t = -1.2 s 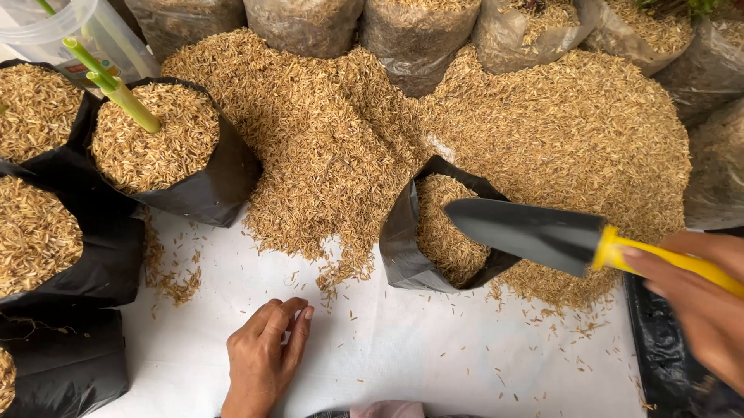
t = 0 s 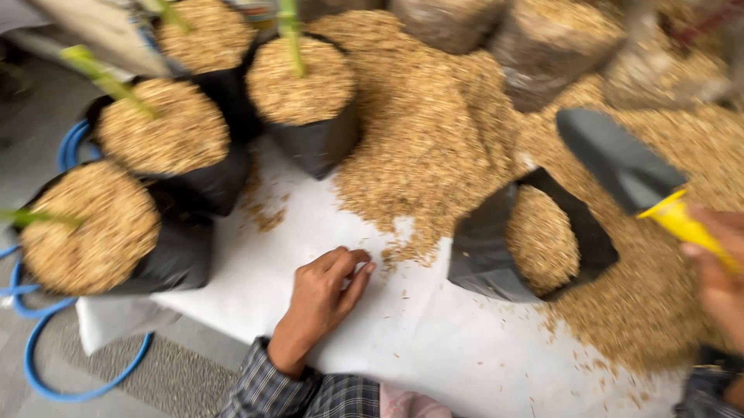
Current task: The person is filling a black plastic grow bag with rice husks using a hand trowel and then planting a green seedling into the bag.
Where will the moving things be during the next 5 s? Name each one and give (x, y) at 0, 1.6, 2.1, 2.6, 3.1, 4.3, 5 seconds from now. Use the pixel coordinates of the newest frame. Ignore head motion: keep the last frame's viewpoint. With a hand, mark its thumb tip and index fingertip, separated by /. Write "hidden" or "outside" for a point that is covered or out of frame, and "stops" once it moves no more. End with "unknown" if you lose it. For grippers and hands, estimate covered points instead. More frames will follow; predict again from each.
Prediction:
hand trowel with black blade and yellow handle: (653, 195) hidden (581, 196) stops
green seedling stalk with roots: hidden outside outside outside outside (616, 210) (571, 248)
left hand: (368, 267)/(366, 262) outside outside outside outside (529, 245)/(502, 155) (473, 298)/(464, 197)

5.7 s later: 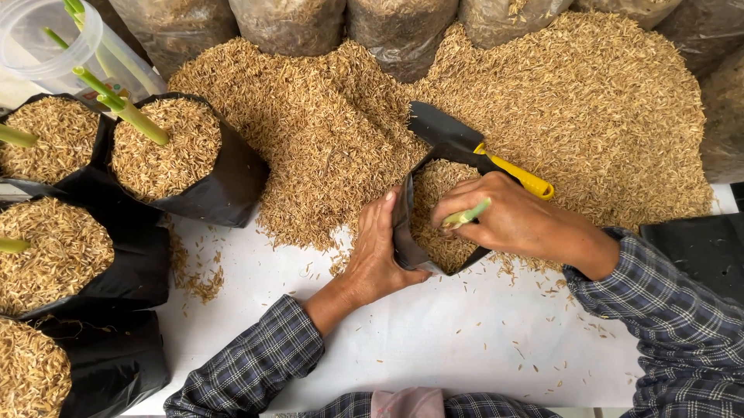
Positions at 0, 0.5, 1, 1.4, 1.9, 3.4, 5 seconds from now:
hand trowel with black blade and yellow handle: (474, 146) (474, 146) (474, 146) (474, 146) (474, 146) (464, 131) (651, 202)
green seedling stalk with roots: (462, 217) (456, 220) (460, 215) (441, 191) stops
left hand: (427, 269)/(392, 190) (424, 268)/(391, 188) (432, 282)/(398, 188) (442, 248)/(418, 236) (443, 210)/(419, 186) (441, 273)/(394, 191) (442, 216)/(436, 163)
right hand: (454, 224)/(431, 221) (458, 220)/(428, 219) (462, 222)/(438, 211) (518, 225)/(505, 232) (509, 242)/(487, 243) (496, 159)/(479, 142) outside/(724, 207)

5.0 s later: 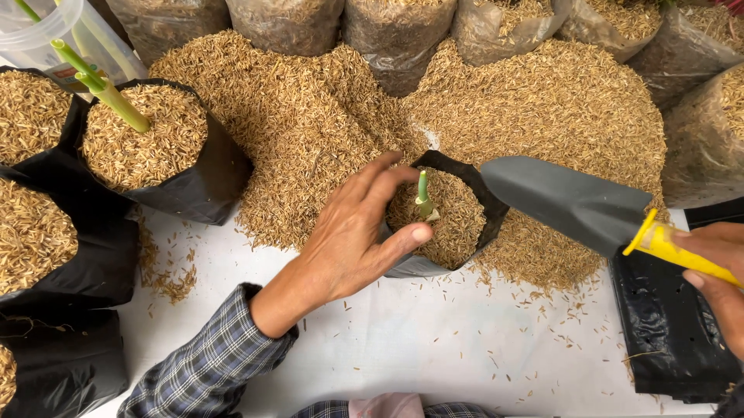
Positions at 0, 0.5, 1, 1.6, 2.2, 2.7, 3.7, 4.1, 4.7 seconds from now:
hand trowel with black blade and yellow handle: (616, 226) (507, 207) (452, 150) (562, 200) (596, 239) (640, 243) hidden hidden hidden
green seedling stalk with roots: (423, 202) (423, 202) (423, 202) (423, 202) (442, 187) (444, 187) (446, 212) (443, 219) (448, 202)
left hand: (425, 230)/(420, 177) (422, 297)/(381, 194) (411, 284)/(379, 193) (394, 216)/(415, 175) (441, 197)/(439, 182) (449, 206)/(446, 191) (416, 287)/(372, 213) (403, 270)/(378, 218) (433, 225)/(414, 178)
right hand: (697, 272)/(678, 234) (509, 219)/(504, 197) (514, 200)/(475, 160) (621, 240)/(607, 212) (707, 290)/(652, 251) (706, 253)/(707, 257) (429, 221)/(427, 218) (436, 231)/(421, 233) (476, 197)/(426, 179)

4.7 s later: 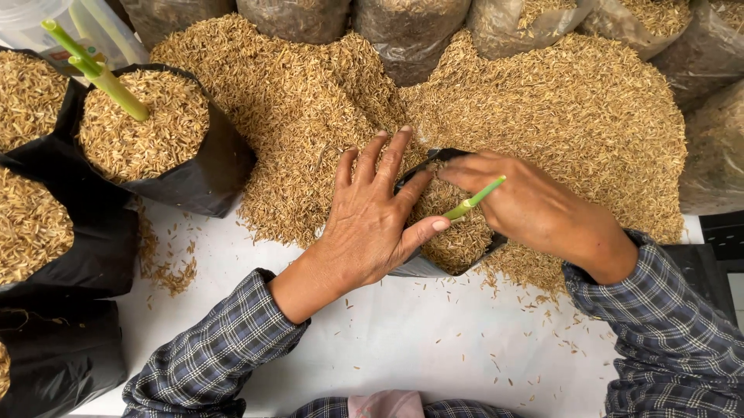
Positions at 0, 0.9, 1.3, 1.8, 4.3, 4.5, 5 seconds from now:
hand trowel with black blade and yellow handle: hidden hidden (523, 218) (519, 205) (656, 214) (561, 218) (448, 143)
left hand: (447, 224)/(428, 173) (469, 297)/(428, 262) (449, 275)/(424, 183) (434, 281)/(390, 202) (435, 256)/(412, 171) (427, 276)/(389, 184) (424, 276)/(387, 190)
right hand: (491, 195)/(439, 174) (506, 230)/(473, 233) (537, 216)/(536, 206) (539, 228)/(533, 197) (716, 254)/(705, 223) (625, 249)/(600, 214) (527, 192)/(478, 158)

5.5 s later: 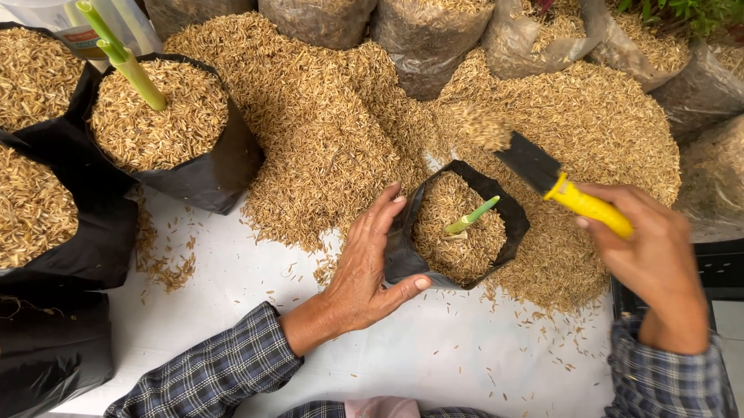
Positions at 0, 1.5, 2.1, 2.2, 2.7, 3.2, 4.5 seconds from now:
hand trowel with black blade and yellow handle: (546, 178) (616, 259) (576, 243) (600, 250) (600, 289) (589, 322) (494, 173)
left hand: (427, 281)/(404, 199) (473, 306)/(456, 253) (427, 219)/(426, 192) (423, 220)/(425, 186) (419, 216)/(425, 175) (423, 214)/(423, 173) (415, 211)/(416, 168)
right hand: (581, 224)/(581, 189) (682, 266)/(701, 259) (648, 286)/(618, 244) (675, 298)/(652, 254) (668, 352)/(647, 298) (675, 381)/(648, 327) (533, 217)/(521, 197)

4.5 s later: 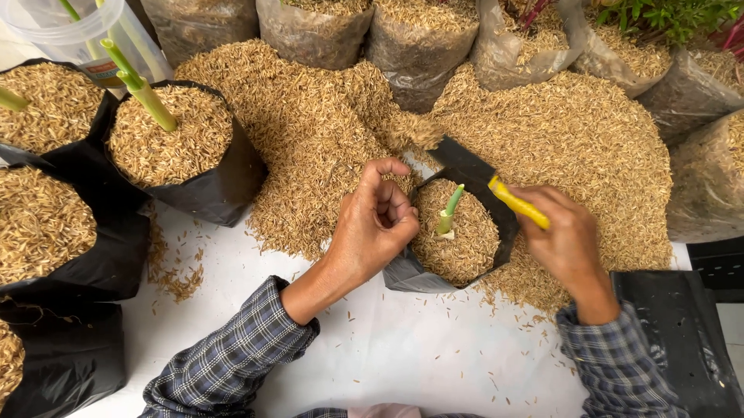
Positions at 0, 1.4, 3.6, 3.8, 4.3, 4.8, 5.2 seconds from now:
hand trowel with black blade and yellow handle: (486, 178) (522, 213) (625, 246) (528, 208) (478, 170) (581, 226) (603, 262)
left hand: (408, 214)/(406, 173) (362, 163)/(373, 133) (410, 208)/(402, 217) (404, 203)/(397, 211) (403, 198)/(400, 208) (418, 208)/(436, 186) (439, 232)/(429, 227)
right hand: (526, 218)/(512, 199) (566, 247)/(548, 217) (695, 290)/(675, 257) (572, 242)/(553, 209) (512, 209)/(499, 173) (643, 266)/(626, 235) (700, 311)/(655, 272)

